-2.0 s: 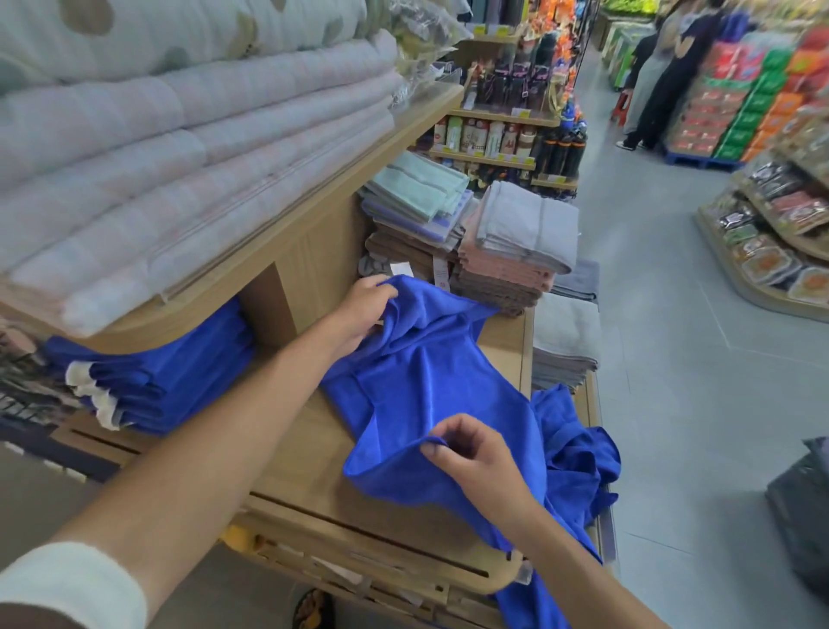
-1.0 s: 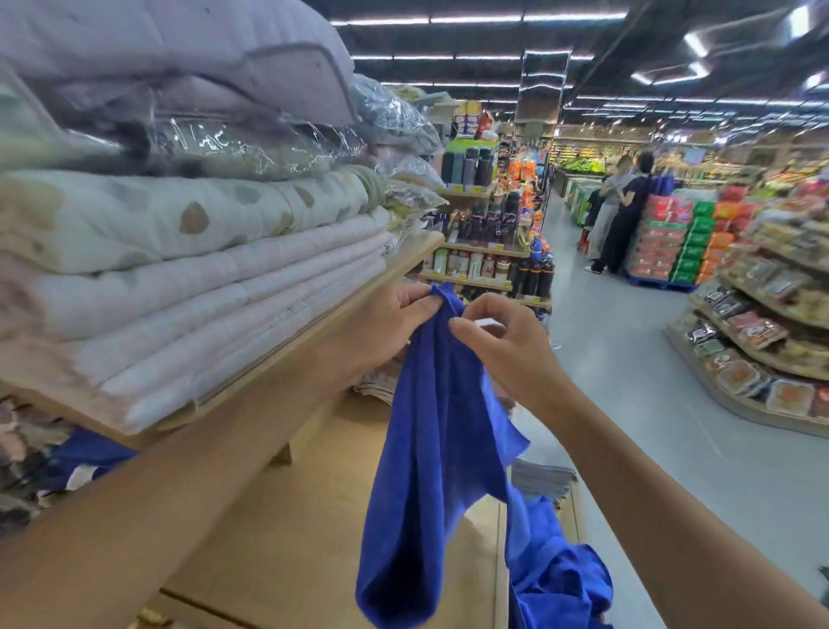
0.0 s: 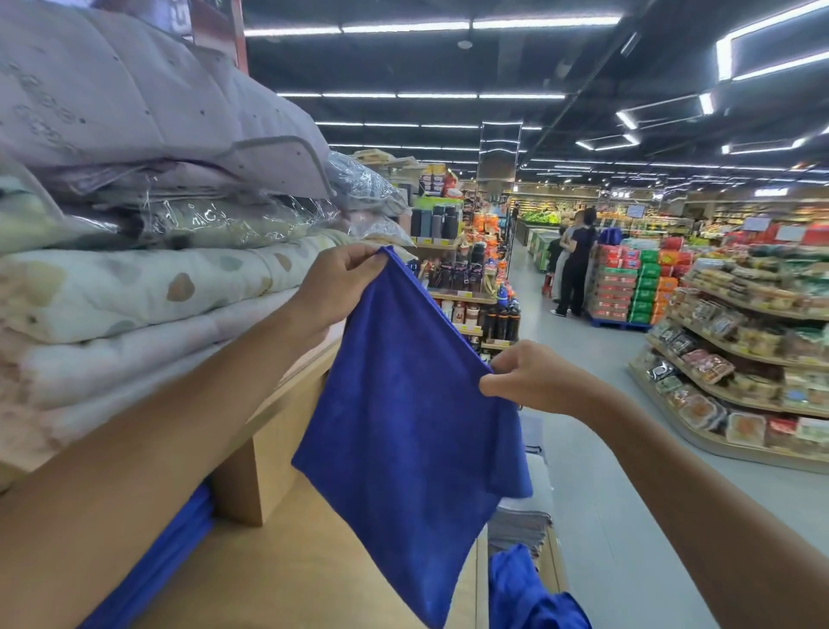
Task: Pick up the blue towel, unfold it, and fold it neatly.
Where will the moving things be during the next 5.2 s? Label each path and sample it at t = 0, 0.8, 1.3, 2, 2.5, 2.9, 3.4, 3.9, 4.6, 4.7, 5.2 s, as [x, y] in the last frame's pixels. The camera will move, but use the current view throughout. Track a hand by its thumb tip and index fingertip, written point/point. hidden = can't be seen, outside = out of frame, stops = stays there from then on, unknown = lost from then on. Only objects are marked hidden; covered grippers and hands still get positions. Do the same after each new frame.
blue towel: [408, 434] [407, 416] [364, 497] outside outside outside outside outside outside stops
left hand: [382, 252]/[394, 259] [317, 263]/[333, 270] [201, 353]/[219, 354] [210, 502]/[212, 495] [201, 614]/[209, 610] outside outside outside outside outside outside
right hand: [489, 389]/[515, 390] [542, 393]/[536, 387] [562, 444]/[552, 423] [453, 536]/[445, 529] [391, 610]/[407, 567] outside outside outside outside outside outside

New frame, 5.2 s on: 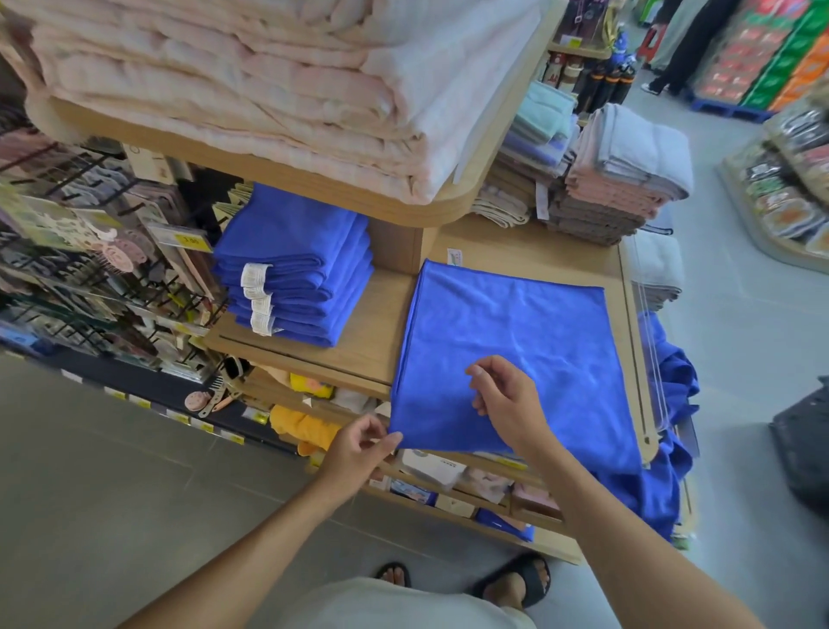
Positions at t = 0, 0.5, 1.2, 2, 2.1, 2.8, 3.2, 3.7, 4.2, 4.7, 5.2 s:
blue towel: [512, 363] [502, 365] [497, 371] [499, 367] [499, 367] [478, 370] [528, 338] [554, 291] [536, 340] [534, 337] [520, 339]
left hand: [400, 433]/[390, 438] [381, 422]/[379, 424] [364, 415]/[368, 412] [442, 352]/[428, 316] [426, 353]/[406, 317] [434, 269]/[444, 264] [460, 237]/[456, 233] [483, 192]/[490, 196] [437, 301]/[441, 294] [455, 278]/[442, 276] [413, 232]/[415, 220]
right hand: [476, 371]/[470, 383] [603, 482]/[611, 478] [595, 480]/[596, 490] [545, 371]/[565, 343] [543, 361]/[569, 337] [580, 319]/[574, 308] [630, 270]/[631, 270] [673, 256]/[674, 248] [633, 364]/[637, 367] [628, 327]/[624, 323] [651, 318]/[643, 323]

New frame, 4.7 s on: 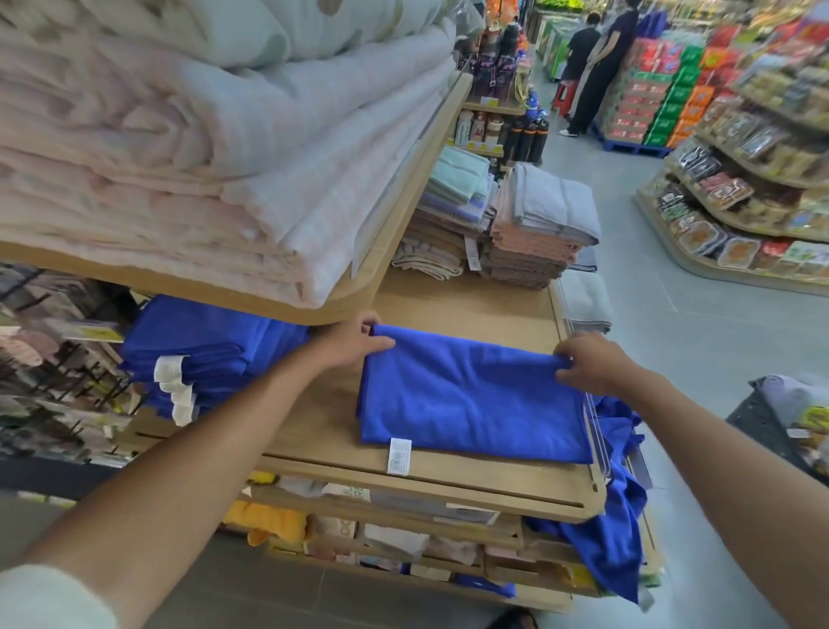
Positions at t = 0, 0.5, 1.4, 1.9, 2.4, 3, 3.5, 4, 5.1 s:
blue towel: [473, 396] [452, 409] [449, 418] [459, 413] [408, 415] [423, 395] [423, 309] [415, 302] [415, 302]
blue towel: [617, 499] [617, 499] [617, 499] [617, 499] [617, 499] [617, 499] [617, 499] [617, 499] [668, 369]
left hand: [390, 343]/[377, 342] [337, 308]/[340, 293] [443, 433]/[433, 386] [441, 408]/[433, 376] [340, 375]/[359, 368] [423, 400]/[418, 369] [419, 314]/[418, 293] [509, 367]/[526, 347] [655, 387]/[630, 356]
right hand: [562, 373]/[558, 369] [574, 371]/[569, 374] [532, 425]/[541, 423] [517, 367]/[517, 351] [360, 368]/[378, 360] [514, 404]/[526, 387] [512, 402]/[526, 381] [557, 372]/[547, 368] [663, 286]/[639, 286]

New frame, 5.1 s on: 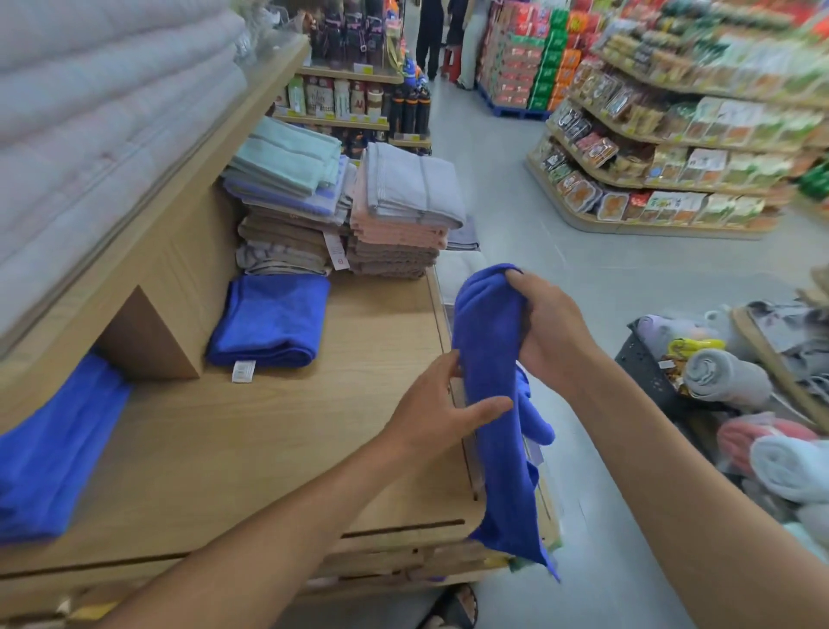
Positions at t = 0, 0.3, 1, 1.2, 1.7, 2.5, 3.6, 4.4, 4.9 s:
blue towel: [496, 396] [438, 384] [375, 469] [383, 442] [366, 441] [377, 446] [359, 473] [380, 493] [374, 471]
left hand: [507, 395]/[487, 358] [385, 332]/[402, 308] [256, 433]/[269, 410] [284, 421]/[263, 399] [280, 579]/[254, 617] [286, 551]/[327, 536] [332, 371]/[311, 367] [384, 378]/[376, 366] [311, 330]/[320, 333]
right hand: [508, 279]/[480, 284] [458, 254]/[435, 249] [394, 361]/[404, 366] [410, 255]/[407, 220] [364, 512]/[366, 489] outside/[296, 569] [301, 605]/[319, 586] [382, 572]/[393, 552] [384, 548]/[402, 537]

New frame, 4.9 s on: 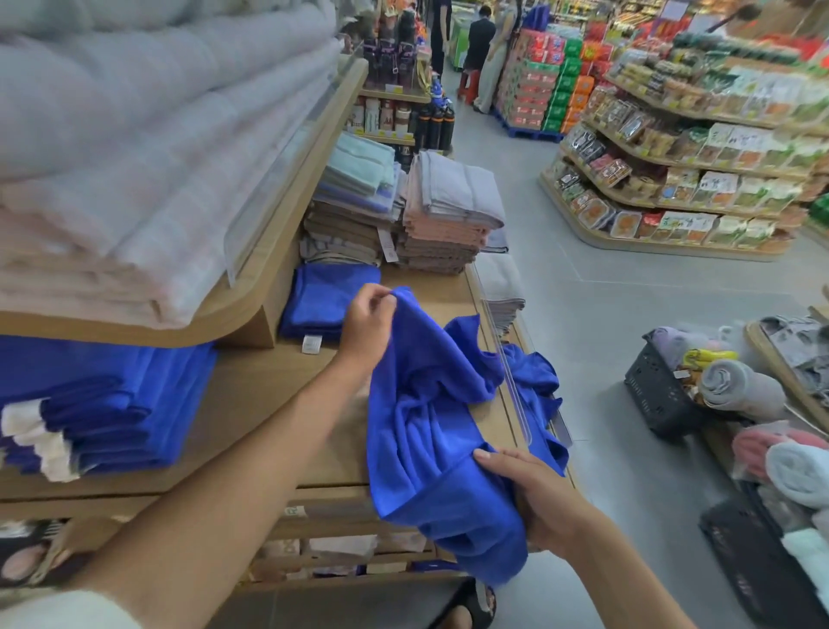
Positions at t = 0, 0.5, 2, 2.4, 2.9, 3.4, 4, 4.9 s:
blue towel: [434, 428] [409, 437] [455, 406] [463, 355] [470, 298] [461, 292] [479, 294] [479, 252]
left hand: [387, 301]/[395, 304] [337, 371]/[324, 389] [500, 232]/[504, 238] [551, 102]/[541, 117] outside outside outside outside
right hand: [466, 465]/[472, 468] [417, 451]/[416, 448] [484, 233]/[505, 238] [556, 120]/[571, 158] [571, 213]/[599, 230] [544, 222]/[547, 225] [557, 273]/[642, 263] [672, 200]/[652, 198]

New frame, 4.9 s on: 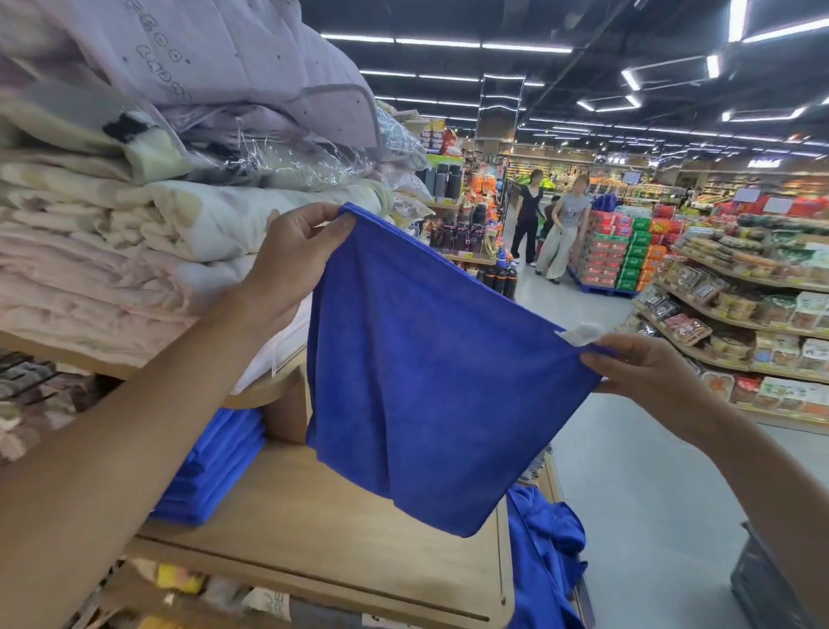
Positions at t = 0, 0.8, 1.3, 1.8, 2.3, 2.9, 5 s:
blue towel: [434, 376] [367, 613] [378, 531] [373, 531] [377, 535] [372, 547] [380, 501]
left hand: [351, 214]/[362, 218] [229, 476]/[231, 465] [300, 408]/[299, 407] [239, 567]/[244, 561] [263, 618]/[265, 608] [229, 627]/outside [297, 401]/[300, 400]
right hand: [585, 355]/[570, 351] [512, 511]/[506, 517] [483, 435]/[480, 439] [457, 562]/[449, 544] outside outside [468, 418]/[472, 418]

